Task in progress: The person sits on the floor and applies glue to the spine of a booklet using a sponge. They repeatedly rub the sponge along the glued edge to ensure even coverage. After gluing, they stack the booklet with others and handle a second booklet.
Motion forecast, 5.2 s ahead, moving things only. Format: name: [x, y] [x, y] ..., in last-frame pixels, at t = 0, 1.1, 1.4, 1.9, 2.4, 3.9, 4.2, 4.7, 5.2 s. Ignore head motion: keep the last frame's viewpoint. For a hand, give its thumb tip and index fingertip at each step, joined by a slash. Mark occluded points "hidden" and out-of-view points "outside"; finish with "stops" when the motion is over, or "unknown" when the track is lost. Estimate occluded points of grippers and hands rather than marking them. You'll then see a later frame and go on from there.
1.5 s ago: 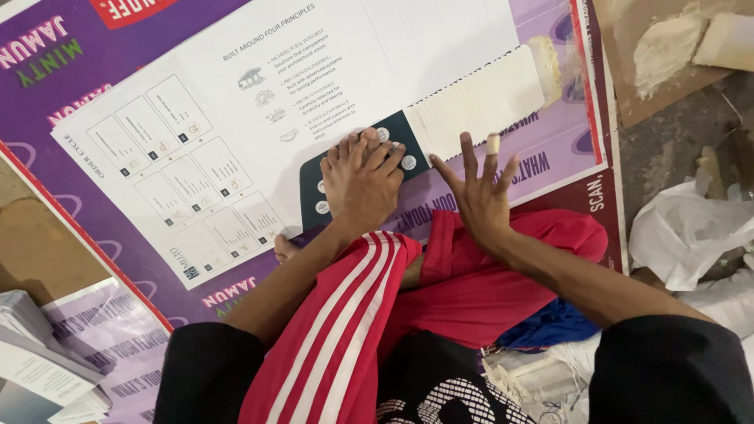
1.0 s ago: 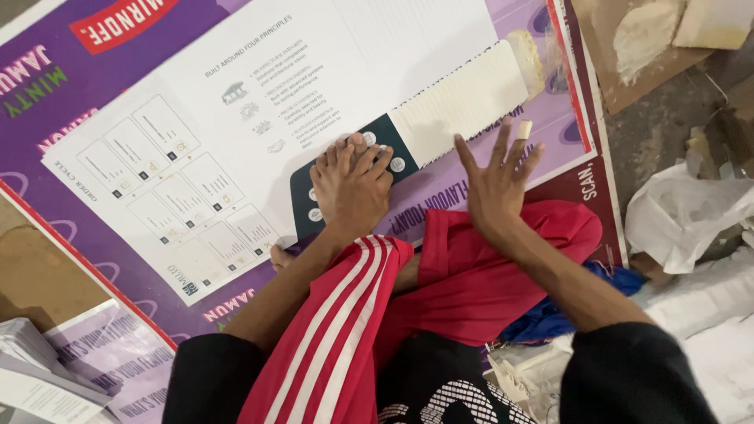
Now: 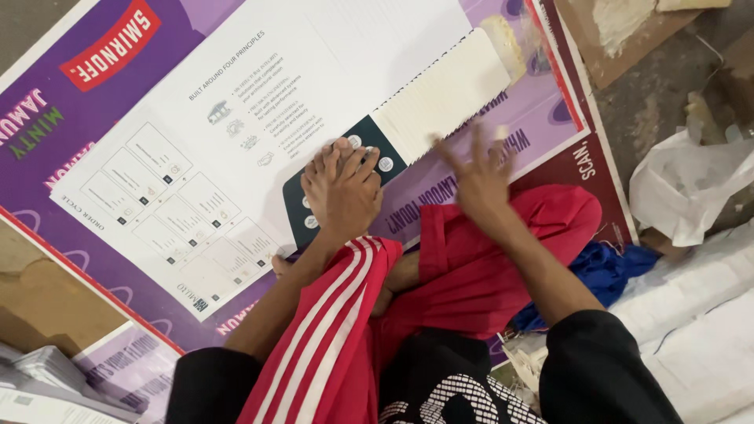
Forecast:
right hand: [476, 171]/[431, 138] [513, 150]/[500, 101] [521, 159]/[479, 109] [526, 132]/[511, 79] [466, 152]/[434, 116] [459, 180]/[421, 148] [500, 148]/[473, 110] [459, 150]/[403, 123] [521, 63]/[482, 35]

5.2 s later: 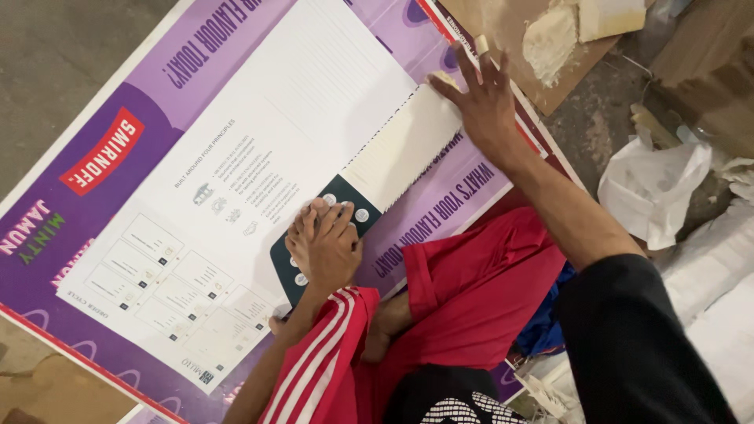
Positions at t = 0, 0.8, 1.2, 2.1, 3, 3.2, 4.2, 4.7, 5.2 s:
fanned stack of printed folders with glued tabs: [262, 188] [262, 188] [262, 188] [271, 184] [213, 174] [212, 168] [210, 167] [209, 183] [197, 204]
left hand: [357, 238]/[354, 211] [355, 227]/[351, 210] [335, 215]/[330, 200] [219, 148]/[197, 140] [197, 159]/[153, 141] [277, 193]/[247, 177] [289, 206]/[276, 187] [305, 221]/[299, 212] [254, 290]/[272, 276]
right hand: [472, 98]/[431, 83] [391, 223]/[442, 191] [377, 238]/[426, 206] [383, 231]/[436, 198] [312, 159]/[371, 110] [312, 155]/[371, 107] [306, 155]/[357, 98] [311, 160]/[364, 105] [302, 190]/[352, 146]

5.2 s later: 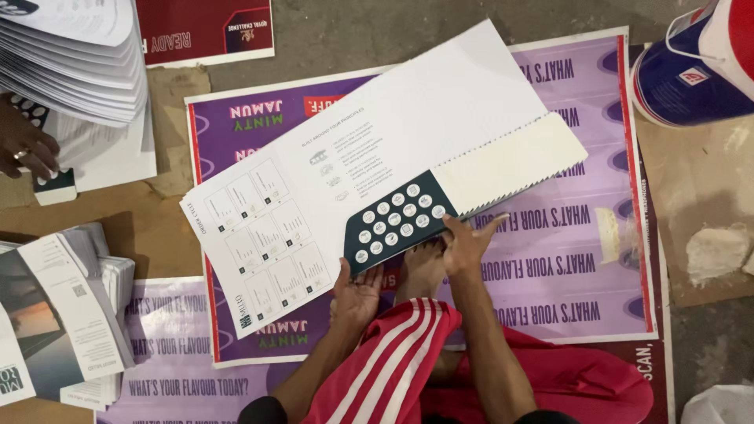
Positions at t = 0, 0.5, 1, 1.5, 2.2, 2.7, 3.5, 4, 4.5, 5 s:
fanned stack of printed folders with glued tabs: [379, 174] [351, 92] [337, 66] [361, 45] stops
left hand: [344, 261]/[359, 262] [310, 189]/[307, 182] [302, 129]/[300, 124] [426, 217]/[428, 210] [500, 305]/[511, 297] [497, 301]/[507, 294] [497, 302]/[506, 296] [537, 263]/[549, 258] [639, 185]/[663, 169] [638, 177]/[668, 163]
right hand: [447, 219]/[503, 217] [421, 166]/[500, 175] [423, 190]/[466, 154] [555, 293]/[584, 238] [663, 281]/[664, 239] [662, 296]/[666, 263] [709, 231]/[709, 204] [667, 223]/[697, 193] [674, 206]/[714, 164] [735, 219]/outside

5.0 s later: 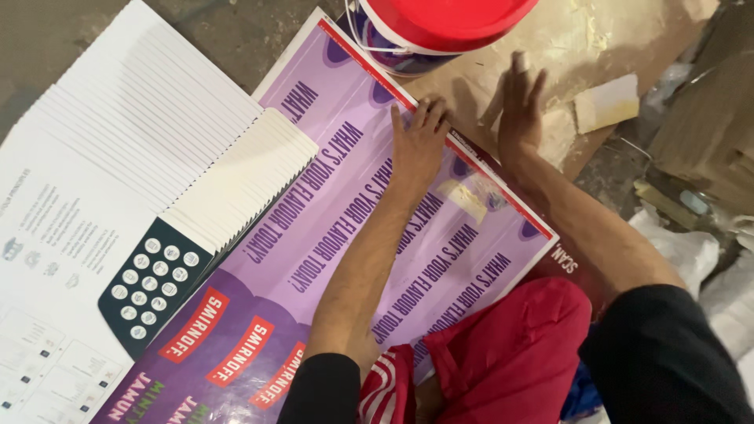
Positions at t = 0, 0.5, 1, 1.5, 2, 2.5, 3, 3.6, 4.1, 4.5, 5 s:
left hand: [437, 139]/[447, 113] [430, 134]/[443, 113] [411, 141]/[423, 118] [295, 259]/[293, 247] outside outside outside outside outside outside outside
right hand: [519, 117]/[508, 76] [490, 145]/[487, 92] [487, 183]/[466, 131] [378, 279]/[331, 179] outside outside outside outside outside outside outside

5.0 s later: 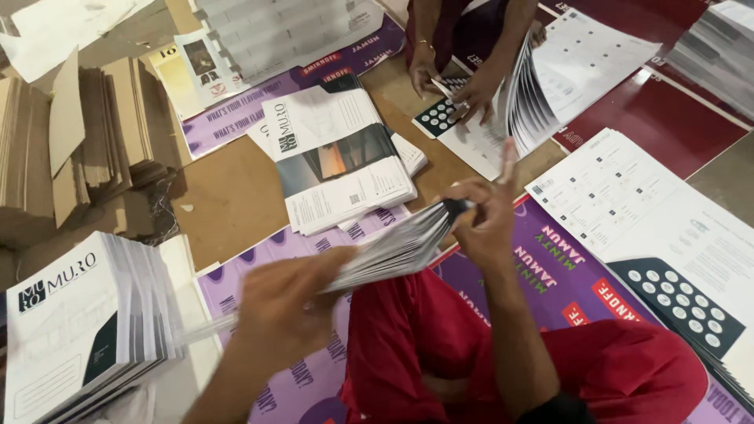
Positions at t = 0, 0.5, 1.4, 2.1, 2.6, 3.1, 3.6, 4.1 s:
stack of unglued MURO printed folders: [353, 265] [452, 239] [457, 228] [459, 226] [453, 218] [456, 215] [474, 215] [488, 222]
left hand: [335, 278]/[344, 247] [323, 272]/[308, 246] [370, 238]/[359, 236] [371, 239]/[358, 239] [357, 240]/[347, 232] [320, 242]/[317, 226] [354, 268]/[350, 250] [431, 251]/[412, 229]
right hand: [429, 207]/[498, 147] [390, 254]/[375, 182] [392, 233]/[384, 175] [416, 220]/[408, 167] [439, 207]/[425, 162] [440, 205]/[424, 159] [470, 222]/[462, 159] [611, 190]/[650, 136]

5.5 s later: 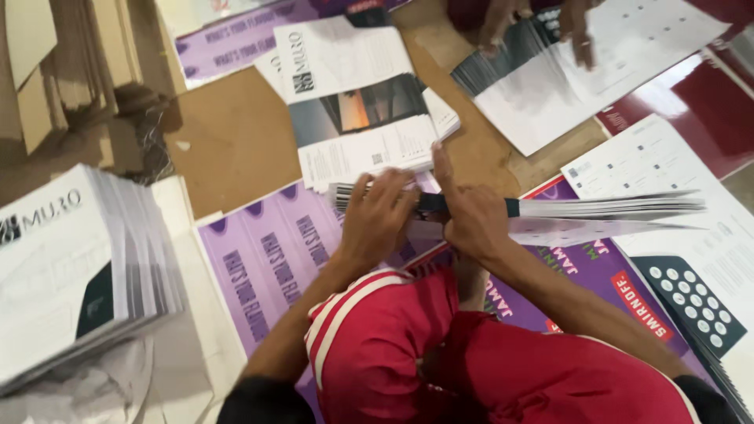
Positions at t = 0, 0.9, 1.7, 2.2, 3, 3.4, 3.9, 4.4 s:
stack of unglued MURO printed folders: [512, 216] [677, 402] [529, 394] [492, 394] [489, 391] [513, 374] [503, 373] [495, 367]
left hand: [403, 226]/[406, 200] [554, 267]/[551, 234] [464, 263]/[467, 253] [443, 274]/[446, 262] [448, 282]/[452, 267] [453, 279]/[446, 268] [451, 280]/[446, 266] [445, 273]/[440, 260]
right hand: [452, 215]/[442, 145] outside outside outside outside outside outside outside

